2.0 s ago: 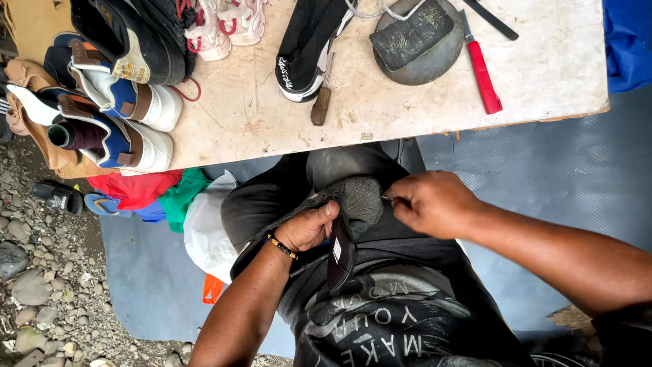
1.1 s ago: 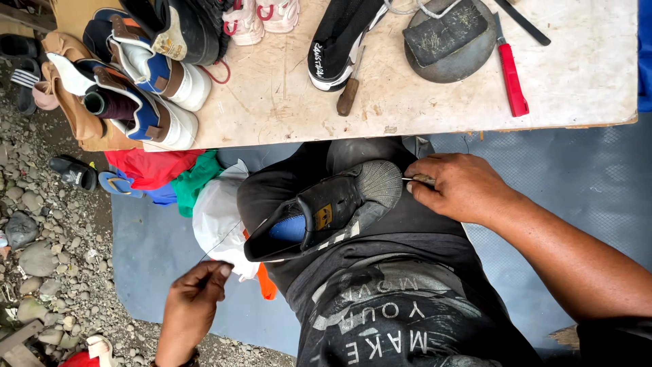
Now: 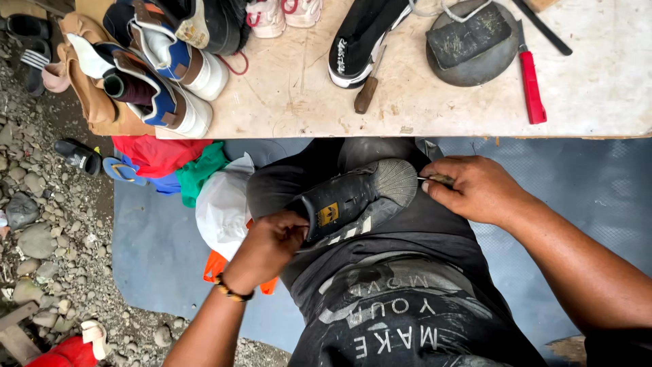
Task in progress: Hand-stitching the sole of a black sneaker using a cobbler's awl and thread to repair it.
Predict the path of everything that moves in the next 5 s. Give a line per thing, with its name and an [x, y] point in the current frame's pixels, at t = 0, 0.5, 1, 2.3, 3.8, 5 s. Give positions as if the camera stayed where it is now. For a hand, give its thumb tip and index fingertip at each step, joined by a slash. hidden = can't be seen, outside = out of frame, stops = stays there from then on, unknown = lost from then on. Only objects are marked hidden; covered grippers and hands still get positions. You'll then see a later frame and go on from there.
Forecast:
black sneaker with white stripes: [341, 207] [343, 205] [342, 203] [344, 194] [340, 198] [335, 201]
cobbler's stitching awl: [433, 179] [427, 180] [422, 178] [420, 173] [495, 178] [427, 165]
thin black thread: hidden hidden hidden hidden [455, 170] [409, 168]
left hand: [306, 233]/[311, 226] [300, 225]/[308, 221] [296, 236]/[308, 223] [287, 267]/[295, 265] [303, 235]/[325, 219] [252, 230]/[252, 224]
right hand: [427, 186]/[422, 174] [423, 186]/[426, 180] [425, 183]/[429, 179] [421, 176]/[420, 171] [489, 160]/[483, 163] [429, 171]/[419, 161]

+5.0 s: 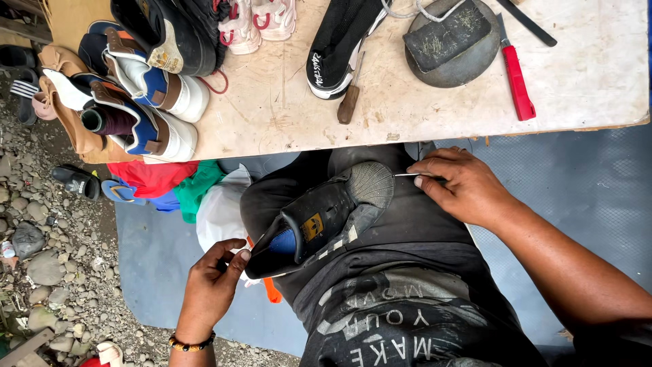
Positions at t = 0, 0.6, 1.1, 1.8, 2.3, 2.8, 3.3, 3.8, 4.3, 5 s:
black sneaker with white stripes: [324, 220] [324, 220] [330, 218] [326, 221] [332, 215] [351, 223] [344, 225] [335, 231] stops
cobbler's stitching awl: [416, 174] [530, 186] [432, 195] [405, 175] [453, 184] [425, 189] [482, 163] [418, 195] [412, 194] [407, 190]
thin black thread: [399, 175] [467, 158] [364, 202] [253, 250] [311, 232] [366, 215] [418, 199] hidden hidden hidden
left hand: [245, 254]/[245, 247] [226, 274]/[222, 286] [295, 257]/[299, 249] [260, 252]/[248, 277] [335, 239]/[346, 231] [391, 214]/[384, 195] [335, 283]/[314, 256] [370, 190]/[360, 182] [383, 198]/[367, 186] [383, 199]/[370, 190]
right hand: [417, 181]/[407, 170] [525, 176]/[513, 165] [416, 182]/[401, 171] [379, 194]/[409, 188] [429, 185]/[426, 168] [398, 198]/[398, 186] [469, 175]/[477, 158] [422, 205]/[403, 187] [416, 200]/[399, 187] [411, 193]/[394, 180]

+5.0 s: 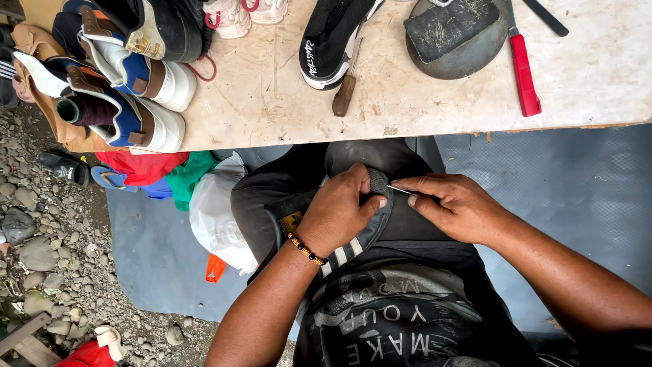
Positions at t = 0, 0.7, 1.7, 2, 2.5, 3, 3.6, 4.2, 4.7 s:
black sneaker with white stripes: [334, 232] [334, 232] [335, 232] [335, 228] [335, 224] [334, 221] [331, 219] [324, 237] [322, 236]
cobbler's stitching awl: [406, 192] [407, 190] [406, 190] [399, 189] [398, 186] [393, 187] [386, 185] [407, 188] [411, 187]
left hand: [381, 201]/[367, 191] [381, 200]/[366, 192] [382, 200]/[367, 192] [384, 198]/[371, 192] [383, 193]/[372, 189] [382, 191]/[369, 189] [381, 195]/[367, 189] [287, 264]/[281, 247] [192, 288]/[186, 276]
right hand: [410, 195]/[393, 181] [413, 195]/[389, 181] [410, 195]/[390, 182] [411, 198]/[401, 189] [407, 190]/[401, 186] [395, 192]/[398, 189] [392, 195]/[398, 189] [409, 194]/[401, 186] [405, 194]/[399, 185]

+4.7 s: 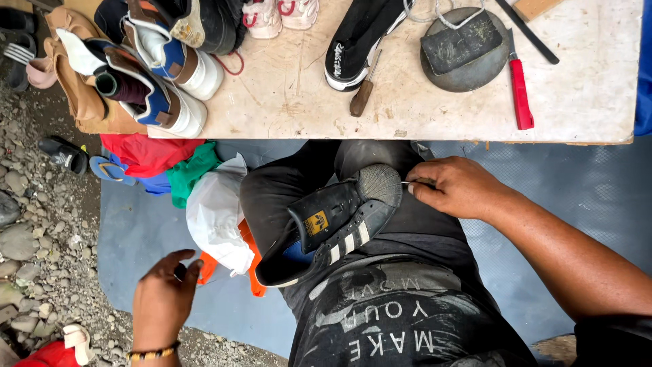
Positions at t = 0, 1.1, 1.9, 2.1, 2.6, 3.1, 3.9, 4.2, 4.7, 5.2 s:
black sneaker with white stripes: [331, 224] [347, 218] [336, 220] [336, 220] [334, 219] [336, 219] [343, 213] [342, 213] [342, 212] [343, 207]
cobbler's stitching awl: [418, 183] [422, 184] [418, 181] [418, 180] [418, 179] [421, 180] [410, 178] [410, 178] [428, 171] [495, 163]
thin black thread: hidden hidden [250, 248] [207, 285] hidden hidden hidden hidden hidden hidden
left hand: [199, 265]/[193, 254] [347, 245]/[350, 226] [257, 250]/[261, 246] [204, 265]/[210, 253] [289, 258]/[284, 219] [262, 260]/[272, 268] [363, 244]/[364, 249] [379, 250]/[384, 250] [349, 258]/[358, 252] [378, 315]/[399, 292]
right hand: [413, 189]/[407, 182] [419, 185]/[411, 182] [418, 184]/[410, 180] [417, 185]/[410, 178] [417, 184]/[410, 177] [418, 187]/[412, 176] [407, 183]/[414, 181] [406, 176]/[407, 178] [410, 178]/[438, 174] [491, 143]/[489, 149]

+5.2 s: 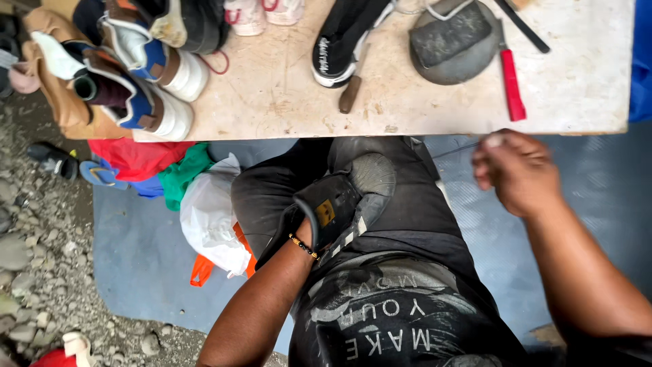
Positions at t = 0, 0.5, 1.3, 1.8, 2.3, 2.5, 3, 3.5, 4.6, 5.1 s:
black sneaker with white stripes: [336, 211] [332, 219] [330, 219] [330, 219] [334, 218] [338, 218] [336, 219] [335, 222] [348, 217] [351, 217]
cobbler's stitching awl: [489, 163] [413, 179] [416, 174] [430, 182] [427, 178] [447, 191] [409, 171] [407, 175] [419, 182] [418, 185]
thin black thread: hidden [247, 241] [258, 245] [411, 174] [464, 152] [470, 152] [470, 155] [463, 156] [464, 150] [464, 150]
left hand: [375, 320]/[395, 297] [217, 258]/[230, 240] [240, 252]/[243, 264] [284, 262]/[287, 251] [306, 260]/[309, 256] [306, 261]/[311, 258] [313, 252]/[311, 244] [277, 258]/[260, 286] [385, 201]/[380, 198] [382, 194]/[375, 183]
right hand: [485, 143]/[483, 149] [386, 194]/[408, 187] [422, 180]/[411, 169] [430, 186]/[418, 184] [423, 187]/[407, 159] [435, 175]/[446, 197] [383, 190]/[410, 177] [383, 186]/[412, 184] [400, 185]/[393, 174] [417, 188]/[405, 175]

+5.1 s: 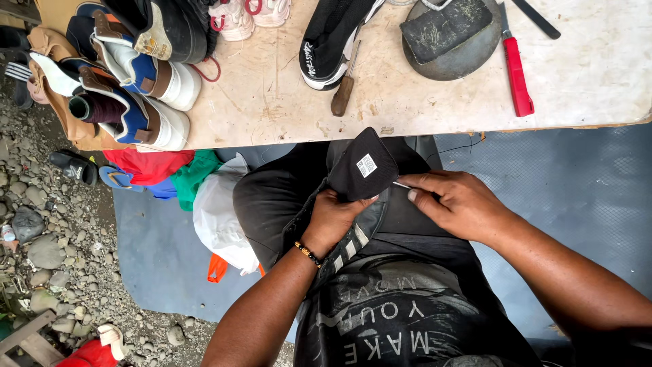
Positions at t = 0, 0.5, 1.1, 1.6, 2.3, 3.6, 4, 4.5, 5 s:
black sneaker with white stripes: [346, 219] [345, 219] [348, 220] [345, 220] [346, 221] [334, 229] [339, 222] stops
cobbler's stitching awl: [410, 188] [407, 187] [404, 183] [394, 182] [393, 187] [392, 185] [393, 183] [407, 177] [450, 179]
thin black thread: [458, 147] [458, 147] [458, 147] [458, 147] [458, 147] [455, 151] [466, 143] [457, 147] [428, 171]
left hand: [377, 195]/[370, 183] [375, 193]/[369, 182] [377, 194]/[371, 187] [378, 218]/[365, 218] [379, 224]/[355, 224] [320, 249]/[333, 238] [353, 221]/[353, 224] [344, 217]/[346, 218] [356, 219]/[359, 215]
right hand: [409, 191]/[396, 177] [410, 192]/[396, 179] [402, 194]/[409, 193] [402, 191]/[395, 182] [397, 194]/[405, 191] [395, 190]/[399, 184] [392, 186]/[398, 184] [391, 193]/[405, 182] [448, 162]/[445, 162]

